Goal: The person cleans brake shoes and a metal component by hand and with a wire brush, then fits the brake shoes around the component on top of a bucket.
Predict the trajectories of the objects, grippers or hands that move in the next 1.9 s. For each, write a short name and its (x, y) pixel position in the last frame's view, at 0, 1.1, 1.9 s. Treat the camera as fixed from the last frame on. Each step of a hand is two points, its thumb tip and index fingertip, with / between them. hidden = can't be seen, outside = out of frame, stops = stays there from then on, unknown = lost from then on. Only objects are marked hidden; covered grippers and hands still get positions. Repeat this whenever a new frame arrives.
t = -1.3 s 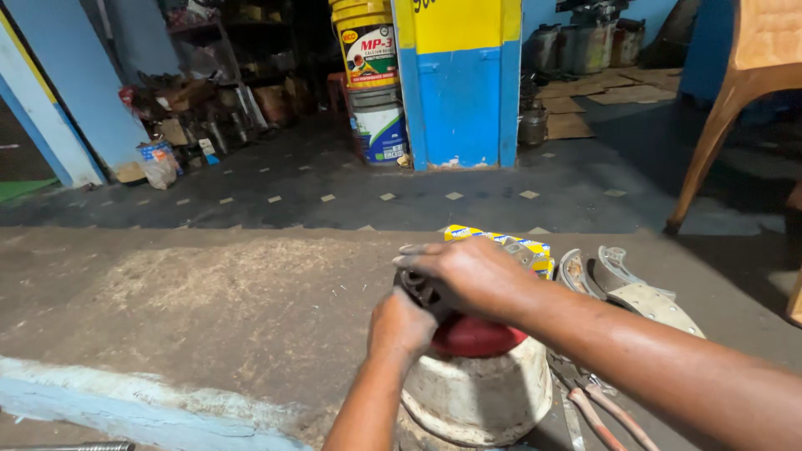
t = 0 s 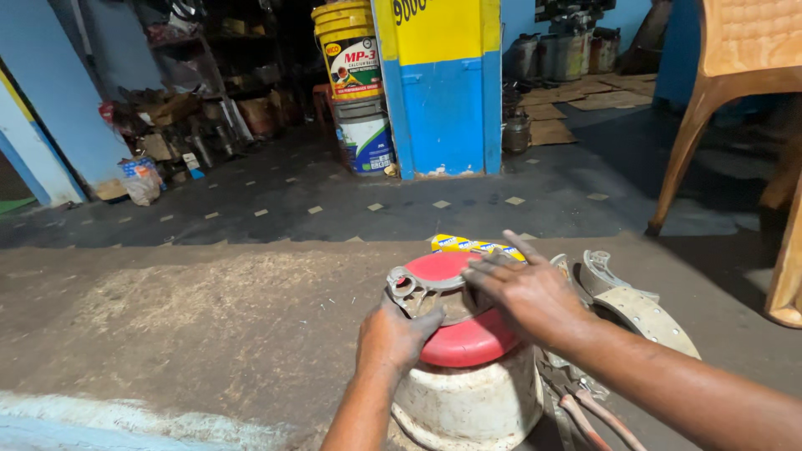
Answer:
right hand: (499, 291)/(466, 267) (515, 286)/(488, 254) (467, 300)/(442, 274)

